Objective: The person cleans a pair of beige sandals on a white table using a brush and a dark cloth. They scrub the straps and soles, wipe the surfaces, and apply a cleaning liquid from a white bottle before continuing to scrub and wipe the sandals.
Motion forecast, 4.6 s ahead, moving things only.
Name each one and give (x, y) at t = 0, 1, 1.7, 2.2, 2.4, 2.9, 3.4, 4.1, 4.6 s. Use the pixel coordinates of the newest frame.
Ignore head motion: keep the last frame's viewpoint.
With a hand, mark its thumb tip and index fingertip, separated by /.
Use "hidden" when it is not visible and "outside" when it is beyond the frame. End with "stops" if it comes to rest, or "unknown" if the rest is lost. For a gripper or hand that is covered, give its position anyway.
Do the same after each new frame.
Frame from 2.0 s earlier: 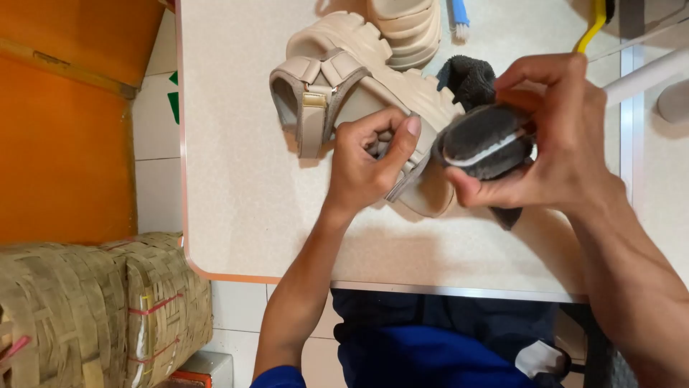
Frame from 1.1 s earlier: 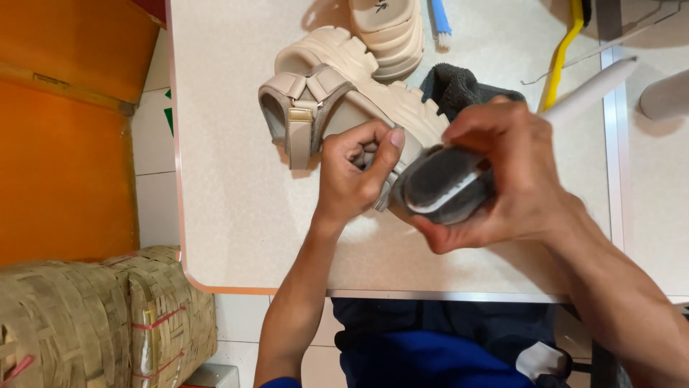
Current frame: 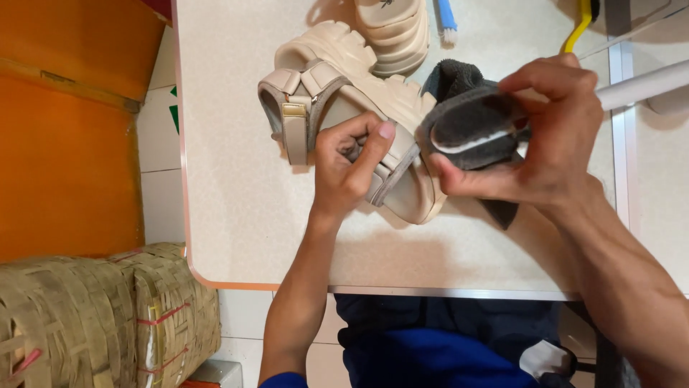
beige platform sandal: (355, 116) (356, 111) (357, 114) (351, 112) (353, 116) (342, 114) (337, 115) stops
sponge brush with white handle: (497, 127) (474, 166) (510, 127) (491, 138) (485, 153) (450, 188) (435, 196) (434, 202) (443, 192)
left hand: (390, 125)/(371, 163) (375, 118)/(364, 157) (396, 126)/(375, 162) (392, 121)/(376, 158) (357, 113)/(391, 155) (362, 116)/(389, 147) (391, 137)/(383, 163) (388, 133)/(384, 162) (382, 131)/(359, 162)
right hand: (430, 160)/(510, 79) (418, 225)/(473, 134) (440, 157)/(534, 79) (434, 187)/(487, 111) (424, 200)/(491, 107) (399, 227)/(446, 163) (394, 236)/(425, 185) (387, 238)/(424, 187) (402, 238)/(425, 173)

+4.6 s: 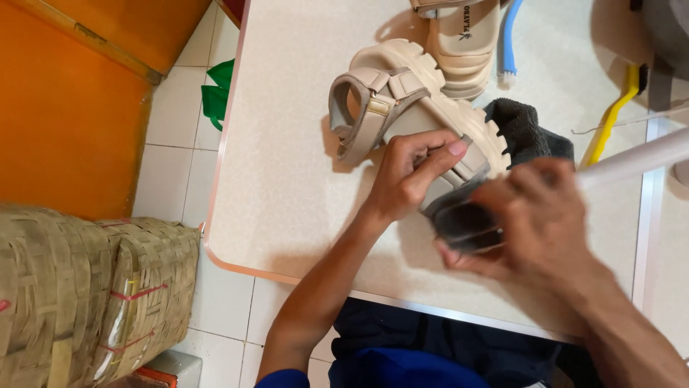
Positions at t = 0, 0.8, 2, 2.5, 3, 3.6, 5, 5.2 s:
beige platform sandal: (418, 121) (426, 121) (427, 130) (411, 141) (413, 133) (419, 138) (409, 137) (412, 135)
sponge brush with white handle: (487, 216) (525, 196) (653, 244) (617, 225) (501, 228) (546, 201) (451, 161) (476, 141)
left hand: (461, 145)/(427, 170) (464, 148)/(445, 173) (437, 133)/(440, 165) (384, 143)/(381, 148) (412, 215)/(428, 159) (424, 213)/(401, 178) (430, 212)/(404, 183) (432, 214)/(408, 182)
right hand: (437, 252)/(471, 195) (448, 236)/(506, 180) (498, 298)/(643, 257) (589, 270)/(641, 193) (427, 266)/(470, 218) (467, 220)/(515, 178) (416, 159)/(469, 143) (445, 148)/(511, 129)

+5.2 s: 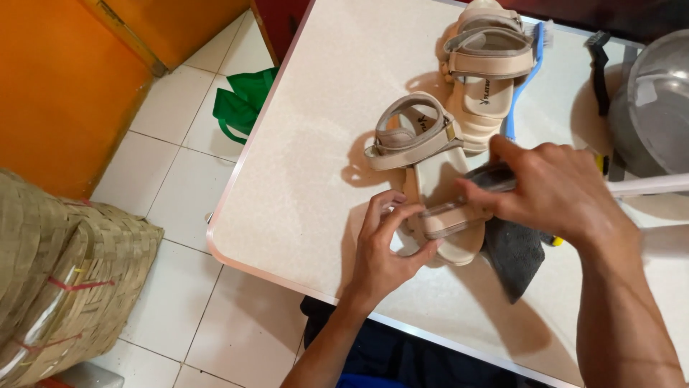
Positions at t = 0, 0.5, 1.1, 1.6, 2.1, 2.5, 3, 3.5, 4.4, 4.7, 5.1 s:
beige platform sandal: (433, 172) (434, 176) (452, 177) (453, 177) (451, 174) (440, 168) (432, 168) (436, 166) (427, 162) stops
sponge brush with white handle: (501, 181) (545, 179) (556, 185) (600, 162) (569, 162) (568, 181) stops
dark gray cloth: (512, 250) (512, 250) (512, 250) (512, 250) (512, 250) (512, 250) (514, 197) (526, 207) (504, 213) (496, 216) (497, 226)
left hand: (440, 242)/(424, 211) (451, 243)/(425, 198) (458, 253)/(464, 156) (431, 126)/(443, 109) (485, 164)/(484, 157) (490, 189)/(494, 173) (478, 186)/(498, 141) (477, 179)/(488, 140) (472, 180)/(485, 139) (470, 181)/(484, 138) (480, 193)/(481, 163)
right hand: (460, 188)/(512, 183) (504, 176)/(545, 168) (503, 183)/(543, 171) (557, 163)/(600, 153) (571, 186)/(578, 162) (515, 265)/(539, 255) (482, 234)/(475, 222) (568, 229)/(568, 226) (468, 231)/(475, 231) (497, 214)/(499, 220) (523, 204)/(523, 215)

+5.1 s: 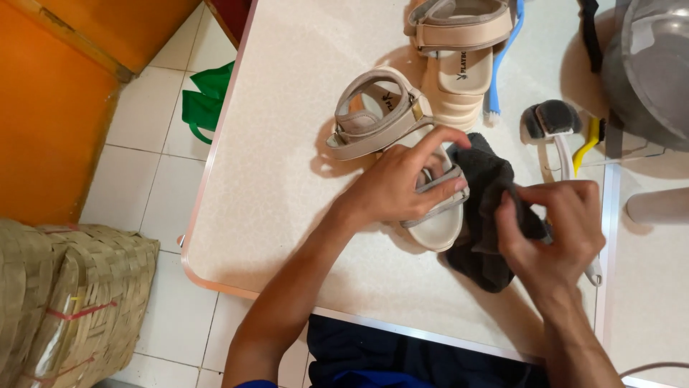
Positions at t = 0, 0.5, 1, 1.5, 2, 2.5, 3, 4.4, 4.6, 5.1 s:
beige platform sandal: (405, 156) (407, 136) (413, 136) (414, 146) (432, 163) (430, 168) (432, 162) (410, 158) stops
sponge brush with white handle: (560, 147) (560, 147) (560, 147) (560, 147) (560, 147) (560, 147) (560, 150) (483, 219) (495, 222) (472, 225)
dark gray cloth: (489, 213) (479, 203) (491, 200) stops
left hand: (464, 185)/(464, 149) (379, 125)/(367, 54) (373, 124)/(365, 56) (360, 133)/(363, 76) (415, 156)/(420, 132) (423, 186)/(437, 155) (435, 193)/(461, 159) (430, 197)/(460, 143) stops
right hand: (514, 188)/(515, 202) (510, 218)/(508, 185) (439, 243)/(476, 189) (448, 228)/(480, 191) (477, 256)/(481, 197) (465, 267)/(492, 200) (556, 183)/(568, 153) (496, 200)/(467, 194) (522, 195)/(485, 194) (492, 201)/(447, 205)

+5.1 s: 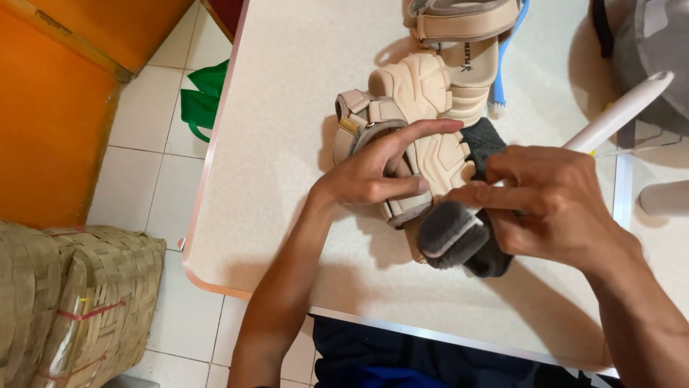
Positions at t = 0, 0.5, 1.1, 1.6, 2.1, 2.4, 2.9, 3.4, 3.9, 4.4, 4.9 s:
sponge brush with white handle: (474, 216) (532, 154) (501, 201) (489, 200) (489, 202) (488, 199) (484, 213) (490, 204) (489, 192) (491, 176) (493, 172)
left hand: (432, 186)/(458, 129) (431, 185)/(457, 123) (444, 197)/(474, 136) (441, 198)/(472, 135) (443, 198)/(474, 137) (443, 197)/(472, 135) (443, 197)/(474, 137) (445, 195)/(475, 136) (440, 195)/(470, 138) (420, 194)/(465, 135) (422, 193)/(467, 136)
right hand: (494, 190)/(447, 196) (492, 144)/(523, 122) (476, 261)/(472, 193) (459, 240)/(458, 197) (455, 241)/(459, 199) (464, 240)/(466, 199) (453, 252)/(451, 213) (458, 240)/(462, 203) (465, 236)/(471, 189) (467, 208)/(477, 165) (463, 205)/(480, 163)

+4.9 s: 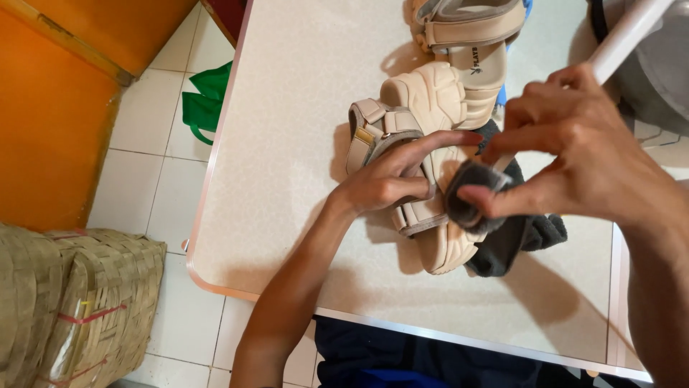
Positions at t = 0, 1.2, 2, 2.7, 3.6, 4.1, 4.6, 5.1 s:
beige platform sandal: (421, 160) (420, 160) (419, 160) (421, 159) (421, 159) (426, 158) (434, 162) (437, 162)
sponge brush with white handle: (497, 172) (493, 173) (488, 177) (491, 194) (498, 185) (501, 169) (489, 171) (517, 153)
left hand: (426, 194)/(471, 138) (424, 196)/(470, 140) (422, 196)/(468, 140) (423, 199)/(474, 140) (421, 198)/(475, 142) (419, 194)/(476, 140) (423, 204)/(458, 135) (423, 202)/(462, 131)
right hand: (468, 205)/(484, 164) (464, 198)/(472, 166) (464, 207)/(466, 171) (463, 227)/(475, 197) (466, 212)/(491, 181) (464, 188)/(500, 170) (447, 191)/(490, 190) (476, 174)/(508, 164)

